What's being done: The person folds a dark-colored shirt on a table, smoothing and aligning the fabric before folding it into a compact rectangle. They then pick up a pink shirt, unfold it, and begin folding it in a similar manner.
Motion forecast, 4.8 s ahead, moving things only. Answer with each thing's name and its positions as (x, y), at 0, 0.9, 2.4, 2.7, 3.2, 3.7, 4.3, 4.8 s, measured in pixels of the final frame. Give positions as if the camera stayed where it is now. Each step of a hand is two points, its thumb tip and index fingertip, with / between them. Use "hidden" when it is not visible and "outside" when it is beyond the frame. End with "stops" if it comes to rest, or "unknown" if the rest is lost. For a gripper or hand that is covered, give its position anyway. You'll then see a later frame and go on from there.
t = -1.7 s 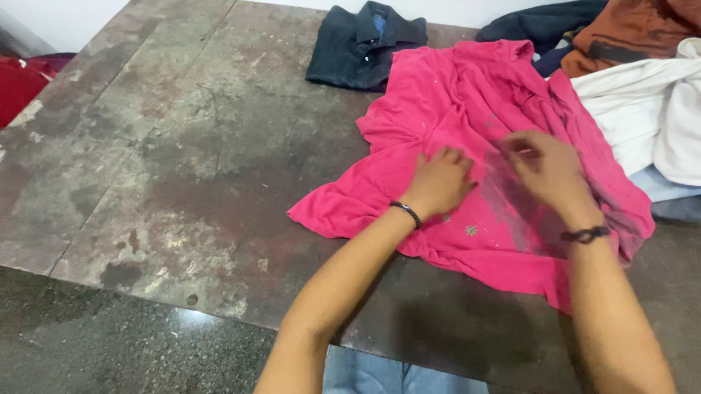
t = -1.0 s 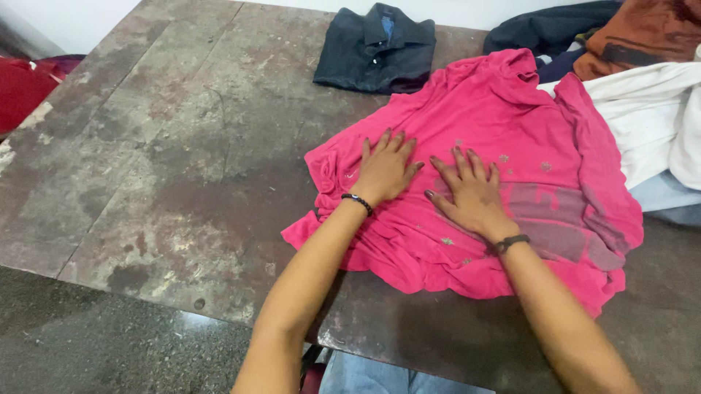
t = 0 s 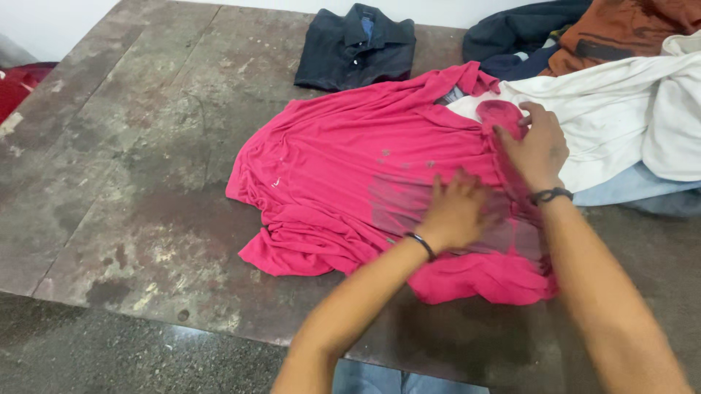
pink t-shirt: (394, 186) (410, 187) (399, 202) (393, 213) (385, 217) (354, 191) (357, 195) (370, 189)
left hand: (495, 220)/(483, 187) (532, 270)/(524, 254) (342, 171)/(318, 136) (314, 145)/(291, 152) (311, 117)/(315, 124) (285, 90)/(238, 59) (431, 137)/(434, 134) (441, 102)/(447, 82)
right hand: (498, 136)/(519, 111) (574, 166)/(587, 154) (394, 218)/(388, 171) (407, 169)/(405, 152) (394, 118)/(406, 112) (365, 95)/(357, 83) (450, 166)/(471, 150) (544, 63)/(534, 72)

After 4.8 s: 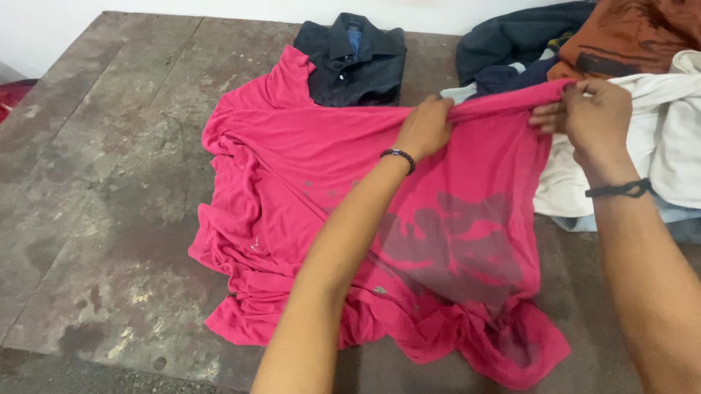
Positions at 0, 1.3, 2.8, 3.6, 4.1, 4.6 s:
pink t-shirt: (372, 219) (382, 206) (393, 218) (382, 235) (397, 241) (388, 231)
left hand: (448, 123)/(454, 101) (418, 115)/(421, 107) (453, 115)/(458, 104) (478, 223)/(478, 181) (392, 208)/(383, 175) (320, 168)/(312, 177)
right hand: (566, 82)/(553, 92) (533, 61)/(534, 65) (651, 114)/(648, 119) (497, 197)/(504, 162) (429, 209)/(431, 178) (341, 95)/(346, 84)

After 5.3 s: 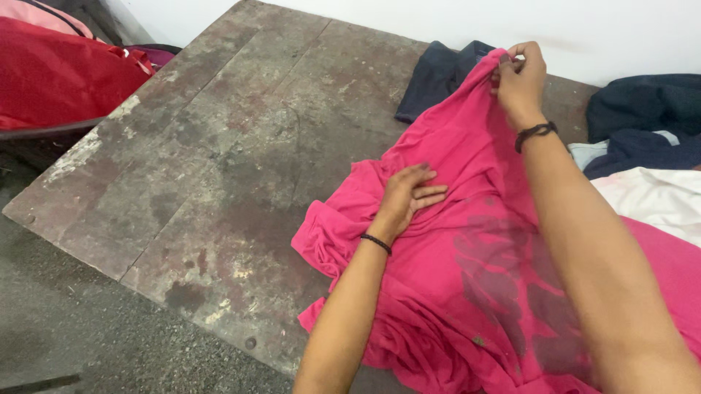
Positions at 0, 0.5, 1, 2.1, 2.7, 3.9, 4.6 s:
pink t-shirt: (482, 252) (490, 278) (503, 268) (501, 271) (495, 271) (488, 276) (481, 266)
left hand: (424, 166)/(430, 161) (405, 157)/(410, 152) (374, 134)/(379, 122) (362, 122)/(350, 114) (392, 131)/(390, 113) (582, 262)/(579, 255) (633, 273)/(629, 237)
right hand: (501, 58)/(506, 54) (468, 194)/(459, 190) (446, 247)/(443, 227) (438, 236)/(430, 225) (449, 233)/(447, 212) outside outside

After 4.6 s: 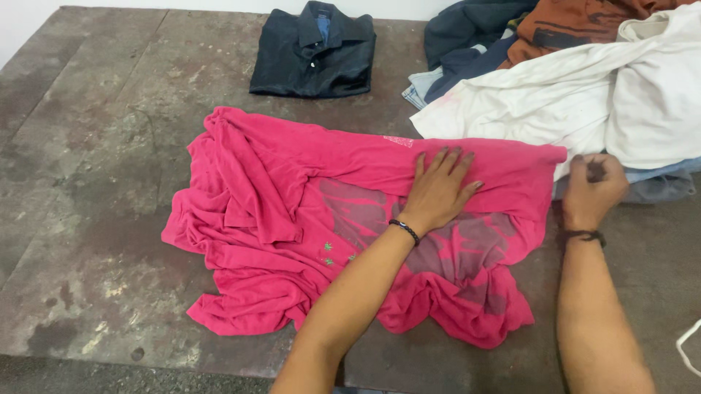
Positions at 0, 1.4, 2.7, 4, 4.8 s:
pink t-shirt: (372, 219) (392, 217) (367, 211) (383, 205) (391, 204)
left hand: (477, 183)/(468, 154) (345, 134)/(339, 134) (273, 213)/(267, 197) (269, 120)/(261, 115) (370, 185)/(358, 154)
right hand: (583, 160)/(585, 163) (431, 156)/(434, 141) (311, 238)/(291, 203) (321, 154)/(319, 128) (415, 218)/(409, 177)

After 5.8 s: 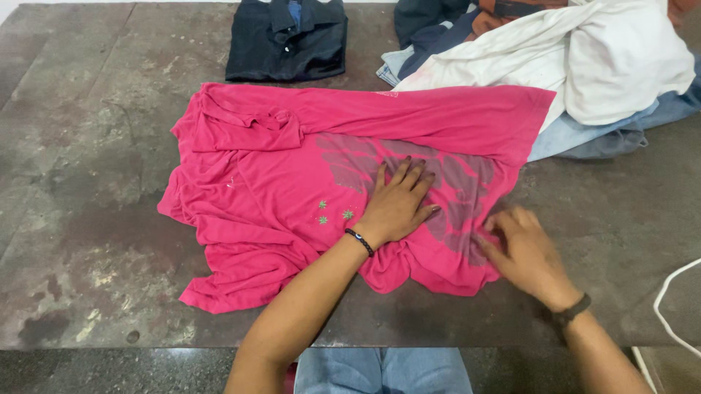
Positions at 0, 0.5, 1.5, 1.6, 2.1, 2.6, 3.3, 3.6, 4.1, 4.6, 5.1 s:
pink t-shirt: (356, 186) (366, 195) (354, 179) (353, 175) (354, 170) (364, 173) (351, 181) (356, 177) (348, 175) (355, 173) (360, 167)
left hand: (434, 209)/(428, 174) (449, 238)/(444, 201) (411, 228)/(420, 209) (405, 210)/(413, 196) (400, 161)/(403, 153) (374, 175)/(374, 168) (230, 195)/(233, 196) (249, 210)/(242, 185) (216, 177)/(198, 193) (193, 196)/(189, 198) (181, 192)/(166, 184)
right hand: (485, 239)/(492, 229) (566, 271)/(579, 255) (537, 240)/(533, 223) (522, 224)/(517, 206) (508, 178)/(525, 152) (426, 202)/(426, 172) (274, 218)/(273, 213) (303, 139)/(291, 134) (287, 98)/(278, 81) (272, 121)/(278, 124) (299, 117)/(300, 108)

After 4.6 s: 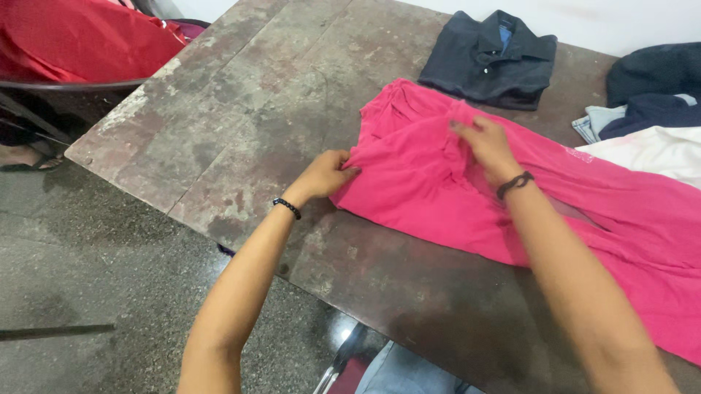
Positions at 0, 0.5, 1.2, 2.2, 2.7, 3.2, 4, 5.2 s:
left hand: (360, 169)/(353, 169) (353, 162)/(344, 151) (518, 220)/(517, 202) (598, 295)/(599, 252) (616, 313)/(625, 264) (619, 320)/(630, 278) (427, 139)/(431, 137) (405, 124)/(406, 99)
right hand: (453, 125)/(455, 129) (480, 129)/(483, 121) (603, 264)/(607, 237) (693, 295)/outside (661, 329)/(677, 300) (688, 307)/(699, 292) (442, 119)/(474, 97) (439, 176)/(441, 158)

